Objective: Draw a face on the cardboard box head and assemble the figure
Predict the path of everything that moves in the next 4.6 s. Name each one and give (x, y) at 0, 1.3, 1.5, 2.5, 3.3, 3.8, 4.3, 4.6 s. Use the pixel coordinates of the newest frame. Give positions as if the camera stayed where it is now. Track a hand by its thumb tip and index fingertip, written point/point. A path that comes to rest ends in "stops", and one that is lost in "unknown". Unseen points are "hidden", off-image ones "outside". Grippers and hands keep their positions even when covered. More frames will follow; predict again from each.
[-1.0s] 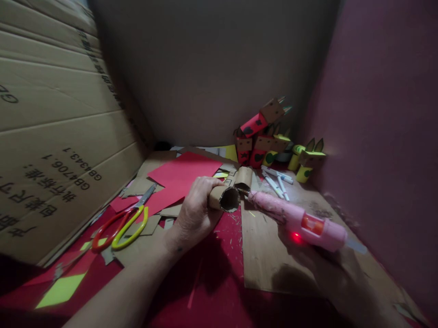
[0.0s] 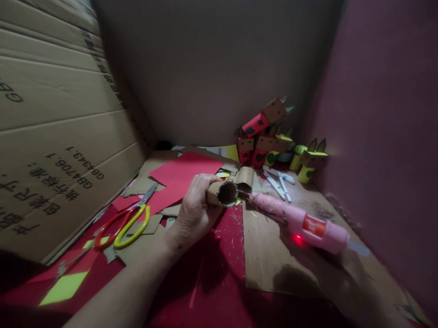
pink hot glue gun: hidden (323, 227) (332, 243) stops
rolled cardboard tube body: (222, 193) (191, 170) (188, 169) (184, 168) (201, 179) stops
cardboard box head with red top: hidden (214, 200) (214, 200) (245, 188) (248, 187) (231, 204) (233, 200) (248, 192)
left hand: (227, 196)/(223, 186) (209, 179)/(194, 171) (208, 177)/(191, 167) (203, 174)/(186, 165) (225, 189)/(212, 180) (220, 187)/(209, 179) (222, 188)/(212, 180) (224, 190)/(214, 178)

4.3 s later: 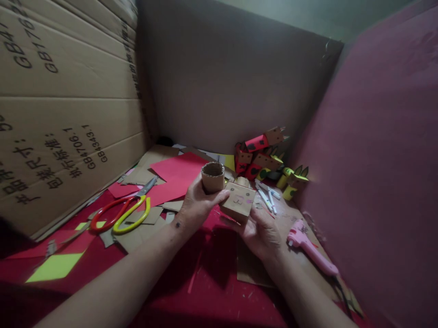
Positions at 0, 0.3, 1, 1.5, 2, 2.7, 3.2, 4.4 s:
rolled cardboard tube body: (213, 179) (215, 179) (240, 208) (241, 207) (243, 208) (240, 206) (235, 202) (231, 202)
cardboard box head with red top: (238, 202) (251, 198) (257, 181) (257, 185) (258, 186) (253, 184) (248, 187) (247, 187)
left hand: (232, 191)/(222, 183) (234, 193)/(225, 182) (253, 233)/(249, 213) (256, 229)/(252, 217) (256, 230)/(251, 216) (252, 225)/(246, 211) (244, 217)/(239, 199) (242, 216)/(243, 200)
right hand: (250, 205)/(242, 189) (270, 197)/(256, 185) (273, 181)/(257, 172) (269, 188)/(248, 178) (262, 189)/(245, 178) (274, 182)/(247, 175) (268, 179)/(258, 171) (259, 187)/(264, 167)

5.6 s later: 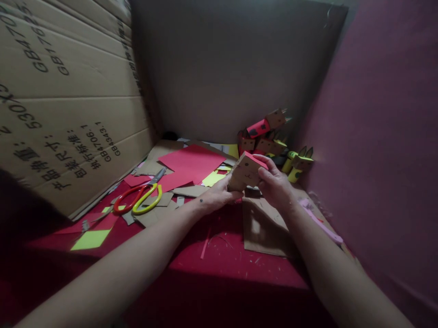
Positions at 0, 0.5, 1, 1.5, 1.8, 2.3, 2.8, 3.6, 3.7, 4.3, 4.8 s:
rolled cardboard tube body: (235, 187) (236, 189) (237, 189) (238, 189) (239, 191) (255, 200) (260, 204) stops
cardboard box head with red top: (249, 170) (249, 171) (249, 172) (249, 172) (249, 171) (265, 175) (269, 180) (269, 179) (269, 179) (263, 179) (265, 179)
left hand: (246, 197)/(249, 186) (247, 198)/(250, 186) (245, 197)/(247, 182) (248, 198)/(248, 179) (253, 202)/(250, 176) (228, 193)/(236, 178) (235, 190)/(238, 170) (229, 186)/(231, 173) (229, 186)/(230, 175) (227, 187)/(231, 180) (227, 186)/(231, 181)
right hand: (257, 168)/(255, 158) (257, 170)/(254, 159) (256, 171)/(252, 159) (255, 173)/(252, 159) (257, 172)/(253, 154) (273, 178)/(271, 152) (272, 191)/(277, 155) (267, 214)/(263, 180) (263, 212)/(261, 183) (252, 209)/(252, 193) (253, 212)/(253, 191)

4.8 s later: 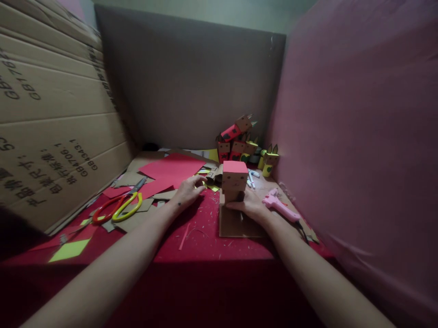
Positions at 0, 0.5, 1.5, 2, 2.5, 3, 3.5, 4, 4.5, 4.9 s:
left hand: (205, 187)/(208, 182) (206, 186)/(209, 185) (236, 160)/(238, 149) (253, 176)/(254, 172) (252, 173)/(253, 165) (254, 151)/(251, 140) (202, 168)/(206, 169) (210, 180)/(214, 180) (209, 181)/(213, 182) (210, 183)/(214, 184)

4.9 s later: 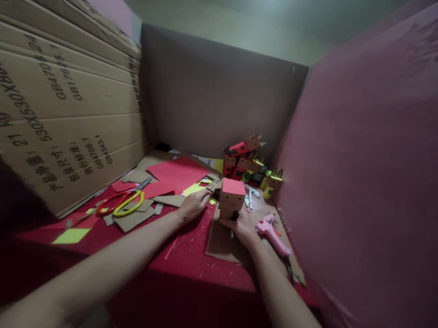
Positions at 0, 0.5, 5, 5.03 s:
rolled cardboard tube body: (228, 216) hidden (227, 225) (227, 225)
cardboard box head with red top: (232, 195) hidden (236, 207) (236, 207)
left hand: (209, 195)/(212, 197) (206, 202)/(210, 200) (192, 139)/(190, 140) unknown

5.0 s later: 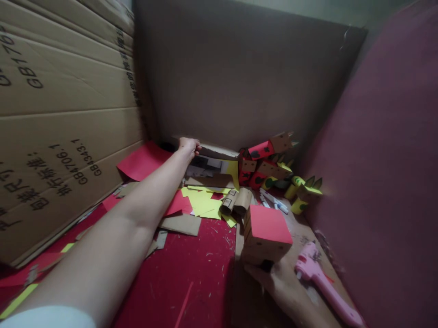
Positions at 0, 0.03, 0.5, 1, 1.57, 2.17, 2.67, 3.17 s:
flat cardboard piece: (209, 181) (209, 181) (209, 181) (213, 181) (206, 144) (171, 159) stops
long cardboard strip: (211, 151) (211, 152) (212, 165) (212, 165) (212, 165) (212, 165) (216, 166) (218, 152)

